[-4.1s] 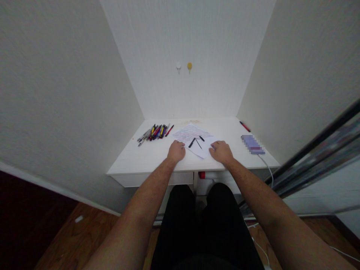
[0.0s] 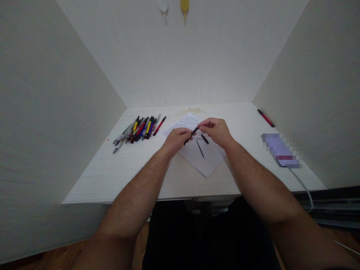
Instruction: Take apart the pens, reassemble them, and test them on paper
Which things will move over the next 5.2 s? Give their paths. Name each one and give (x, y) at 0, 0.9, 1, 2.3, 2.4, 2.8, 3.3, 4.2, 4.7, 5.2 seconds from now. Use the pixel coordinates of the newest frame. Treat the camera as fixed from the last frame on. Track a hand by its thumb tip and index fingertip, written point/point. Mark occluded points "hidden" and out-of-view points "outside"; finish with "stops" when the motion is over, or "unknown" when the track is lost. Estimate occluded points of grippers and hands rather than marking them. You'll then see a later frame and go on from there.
black pen barrel: (191, 135) (186, 130) (186, 130) (195, 140) (195, 140) stops
thin pen ink refill: (200, 149) (200, 149) (201, 153) (209, 117) (209, 117) (207, 119) (201, 125) (201, 125) (198, 128) (196, 129)
left hand: (192, 135)/(196, 135) (187, 129)/(187, 128) (186, 129)/(187, 128) (198, 139)/(199, 138) (198, 139)/(199, 139) (197, 139)/(198, 138) (196, 138)/(198, 137) stops
right hand: (199, 128)/(199, 127) (196, 141)/(201, 142) (195, 144)/(200, 144) (210, 112)/(213, 114) (210, 112)/(213, 115) (209, 114)/(211, 117) (202, 120)/(203, 121) (202, 121)/(205, 122) (201, 124)/(204, 124) (203, 124)/(205, 122)

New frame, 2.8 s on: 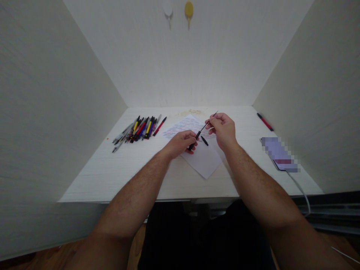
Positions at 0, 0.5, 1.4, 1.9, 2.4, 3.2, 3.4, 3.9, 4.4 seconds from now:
black pen barrel: (195, 140) (195, 139) (193, 139) (195, 139) (194, 139) (196, 137) (196, 136) (195, 136) (191, 133)
thin pen ink refill: (209, 121) (202, 127) (202, 127) (199, 129) (197, 130) (196, 131) (196, 130) (196, 129) (193, 123)
left hand: (197, 140)/(198, 140) (196, 140)/(198, 139) (195, 139)/(198, 138) (194, 140)/(197, 140) (194, 138)/(198, 139) (196, 137)/(197, 139) (195, 138)/(196, 140) (194, 137)/(195, 140) (191, 134)/(193, 134)
right hand: (209, 117)/(212, 119) (203, 123)/(204, 123) (202, 123)/(206, 124) (202, 126)/(204, 126) (203, 126)/(206, 124) (202, 125)/(204, 125) (203, 124)/(205, 124) (203, 124)/(205, 124) (202, 128)/(201, 126)

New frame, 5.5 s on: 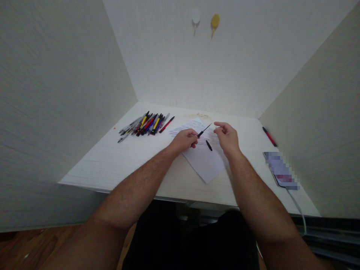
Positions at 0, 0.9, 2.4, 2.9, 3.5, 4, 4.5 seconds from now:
black pen tip section: (209, 146) (209, 146) (223, 126) (219, 126) (211, 132) stops
right hand: (216, 129)/(215, 124) (214, 129)/(214, 127) (224, 124)/(226, 126) (219, 126)/(221, 127) (210, 131)/(212, 131) (210, 130)/(211, 128) (212, 128)/(212, 129)

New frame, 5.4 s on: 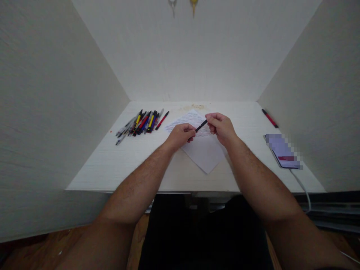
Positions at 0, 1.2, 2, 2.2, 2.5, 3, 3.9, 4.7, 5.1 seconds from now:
black pen barrel: (195, 131) (196, 131) (198, 129) (200, 124) (203, 123) (203, 122) (203, 121) (211, 127) (209, 131)
black pen tip section: (204, 124) (204, 123) (207, 120) (218, 112) (220, 111) (221, 110) (223, 108) (217, 112) (196, 128)
left hand: (196, 133)/(196, 133) (196, 132)/(196, 134) (197, 131)/(198, 133) (196, 130)/(200, 125) (198, 127)/(201, 122) (198, 127)/(199, 124) (198, 126)/(198, 124) (184, 129)/(187, 124) (185, 134)/(187, 129)
right hand: (205, 118)/(208, 119) (205, 121)/(207, 121) (201, 122)/(202, 123) (213, 111)/(212, 116) (215, 110)/(214, 113) (217, 109)/(215, 112) (218, 107)/(216, 111) (215, 112)/(218, 107) (194, 131)/(193, 126)

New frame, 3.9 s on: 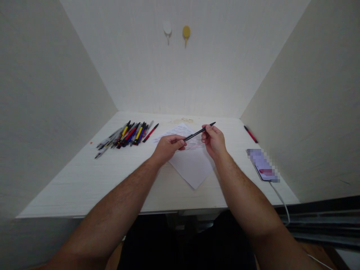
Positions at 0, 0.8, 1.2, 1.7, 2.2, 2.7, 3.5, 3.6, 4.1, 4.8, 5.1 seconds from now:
black pen barrel: (192, 136) (199, 141) (198, 146) (199, 137) (198, 140) (199, 139) stops
black pen tip section: (210, 125) (205, 128) (185, 142) (185, 149) (183, 151) (184, 149) stops
left hand: (187, 141)/(187, 138) (174, 143)/(176, 138) (174, 147)/(177, 143) stops
right hand: (206, 124)/(204, 128) (203, 128)/(206, 123) (183, 145)/(182, 141) (185, 147)/(185, 149) (182, 148)/(183, 150) (183, 147)/(184, 149) stops

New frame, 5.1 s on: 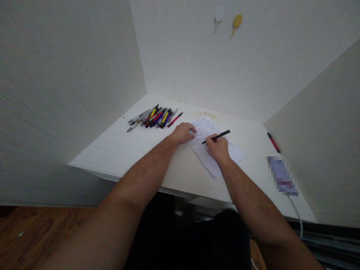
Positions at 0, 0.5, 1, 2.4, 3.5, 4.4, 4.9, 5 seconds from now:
black pen barrel: (223, 134) (223, 135) (228, 134) (215, 137) (216, 135) (219, 126) hidden hidden
black pen tip section: (206, 142) (206, 141) (210, 138) (230, 126) (234, 124) (225, 112) hidden hidden
left hand: (193, 137)/(195, 133) (193, 137)/(195, 133) (193, 137)/(195, 133) (207, 142)/(208, 141) (207, 140)/(208, 139) (203, 137)/(203, 137) (201, 139)/(202, 138) (201, 140)/(201, 138)
right hand: (207, 139)/(206, 142) (207, 139)/(205, 142) (212, 136)/(210, 138) (226, 127)/(228, 127) (231, 125)/(233, 126) (214, 133)/(215, 128) unknown

